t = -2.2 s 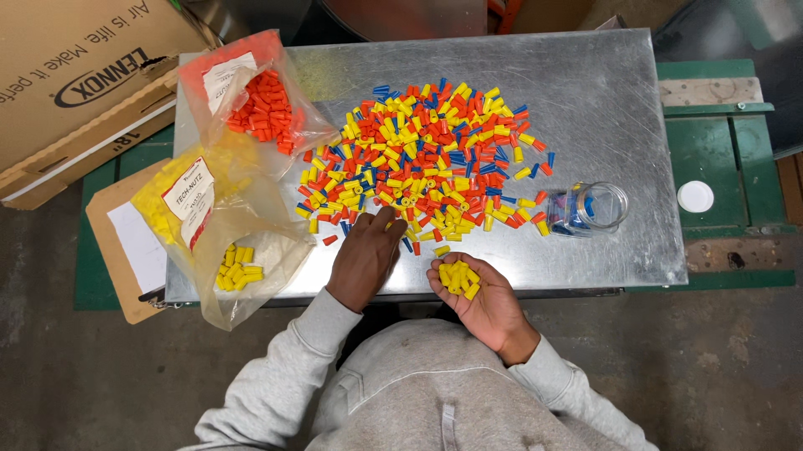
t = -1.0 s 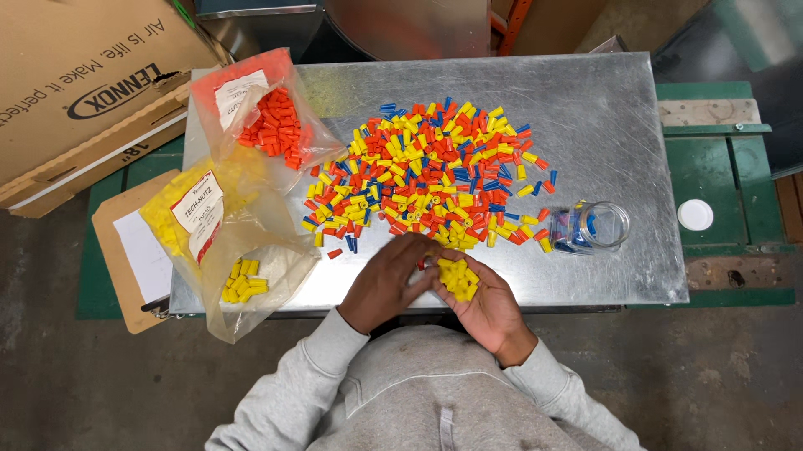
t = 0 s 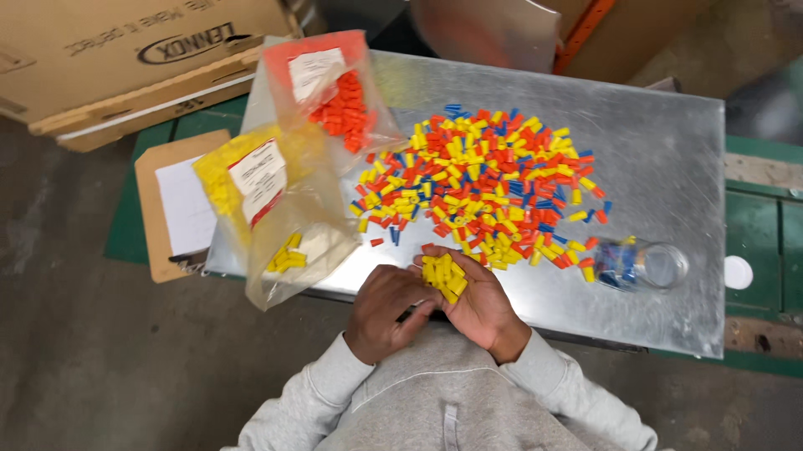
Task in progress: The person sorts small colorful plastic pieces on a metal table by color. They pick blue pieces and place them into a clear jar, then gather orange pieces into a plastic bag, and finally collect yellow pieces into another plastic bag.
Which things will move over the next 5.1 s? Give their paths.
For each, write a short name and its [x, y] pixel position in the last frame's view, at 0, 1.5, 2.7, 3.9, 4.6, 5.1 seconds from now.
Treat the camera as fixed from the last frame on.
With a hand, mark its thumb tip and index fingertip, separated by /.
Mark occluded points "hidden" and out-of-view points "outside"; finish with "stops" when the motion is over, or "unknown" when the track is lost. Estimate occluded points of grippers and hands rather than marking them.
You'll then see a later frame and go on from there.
handful of yellow wire nuts: hidden hidden [545, 301] [557, 285] [569, 299] [564, 293]
left hand: [439, 302]/[442, 291] [468, 258]/[473, 250] [504, 256]/[520, 240] [530, 273]/[546, 243] [534, 261]/[547, 252] [552, 266]/[566, 229]
right hand: [451, 253]/[426, 248] [491, 271]/[488, 264] [557, 286]/[538, 273] [580, 276]/[555, 257] [597, 291]/[567, 273] [589, 283]/[565, 265]

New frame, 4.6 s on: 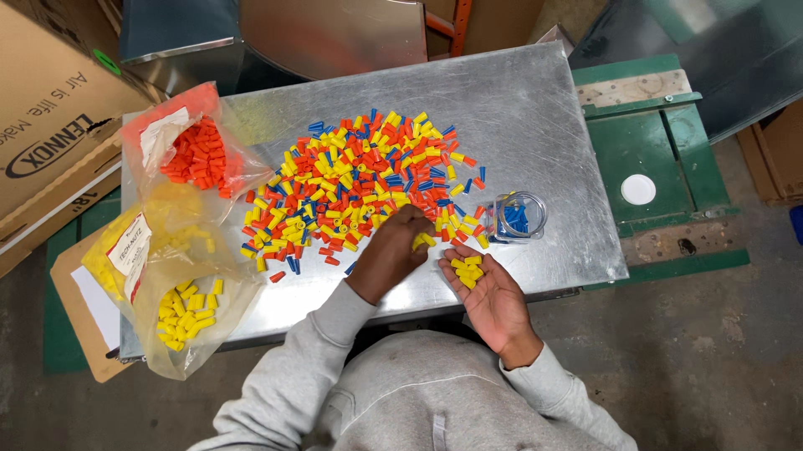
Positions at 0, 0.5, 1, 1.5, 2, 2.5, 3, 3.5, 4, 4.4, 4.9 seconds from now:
handful of yellow wire nuts: [468, 271] [463, 266] [470, 280] [461, 280] [466, 280] [467, 274] [466, 271] [478, 274] [434, 274] [411, 272] [397, 267]
left hand: [425, 246]/[435, 234] [423, 249]/[423, 211] [421, 248]/[431, 236] [439, 247]/[445, 233] [452, 255]/[450, 243] [445, 233]/[456, 220] [438, 238]/[451, 223] [441, 258]/[453, 242] [409, 259]/[407, 240] [344, 231]/[347, 211] [343, 233]/[346, 214]
right hand: [489, 255]/[461, 247] [480, 249]/[457, 240] [488, 264]/[465, 255] [478, 261]/[457, 252] [482, 261]/[462, 256] [478, 255]/[460, 251] [478, 254]/[459, 250] [491, 256]/[473, 252] [443, 255]/[428, 250] [418, 253]/[401, 252] [402, 248]/[386, 249]

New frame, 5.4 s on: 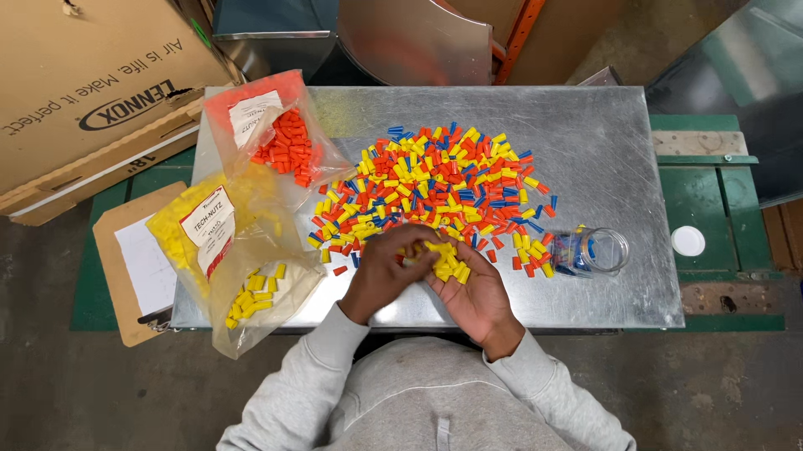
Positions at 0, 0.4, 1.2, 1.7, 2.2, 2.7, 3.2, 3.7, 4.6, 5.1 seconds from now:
handful of yellow wire nuts: [449, 264] [422, 268] hidden hidden hidden hidden hidden hidden hidden hidden
handful of yellow wire nuts: hidden hidden hidden hidden hidden [344, 235] [339, 237] [413, 284] [422, 276] [420, 279]
left hand: [438, 256]/[441, 237] [383, 273]/[395, 270] [257, 324]/[267, 317] [326, 274]/[324, 248] [356, 240]/[357, 216] [349, 241]/[350, 219] [344, 243]/[343, 217] [352, 243]/[346, 217] [352, 233]/[353, 215] [390, 255]/[388, 234]
right hand: [460, 242]/[442, 235] [428, 246]/[408, 242] [286, 225]/[254, 236] [418, 274]/[408, 269] [394, 284]/[384, 283] [396, 279]/[384, 279] [397, 279]/[385, 278] [415, 266]/[395, 259] [428, 257]/[414, 255] [429, 255]/[405, 248]

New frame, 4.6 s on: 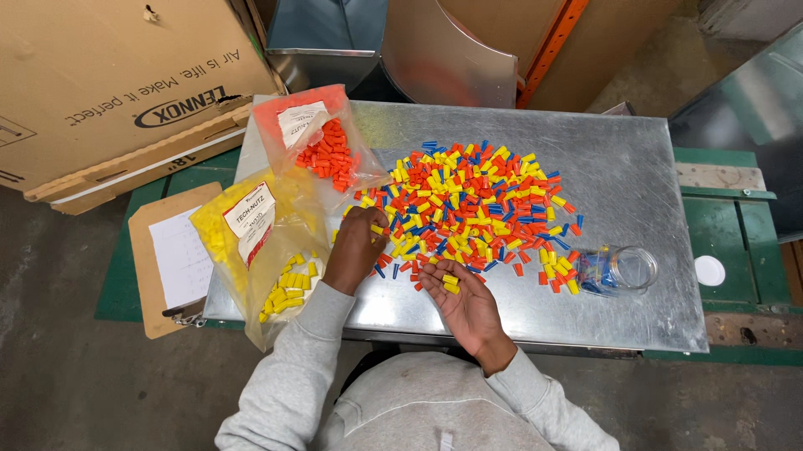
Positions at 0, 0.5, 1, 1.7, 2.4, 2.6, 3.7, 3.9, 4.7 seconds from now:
left hand: [384, 239]/[387, 222] [426, 258]/[426, 239] [415, 242]/[409, 219] [415, 244]/[418, 229] [449, 269]/[460, 248] [435, 262]/[431, 240] [402, 236]/[411, 221] [432, 254]/[437, 242] [419, 275]/[422, 278]
right hand: [457, 266]/[444, 264] [459, 264]/[436, 256] [463, 275]/[440, 269] [461, 271]/[438, 265] [464, 260]/[448, 254] [469, 263]/[452, 258] [468, 266]/[451, 265] [466, 261]/[445, 259] [452, 259]/[428, 255]

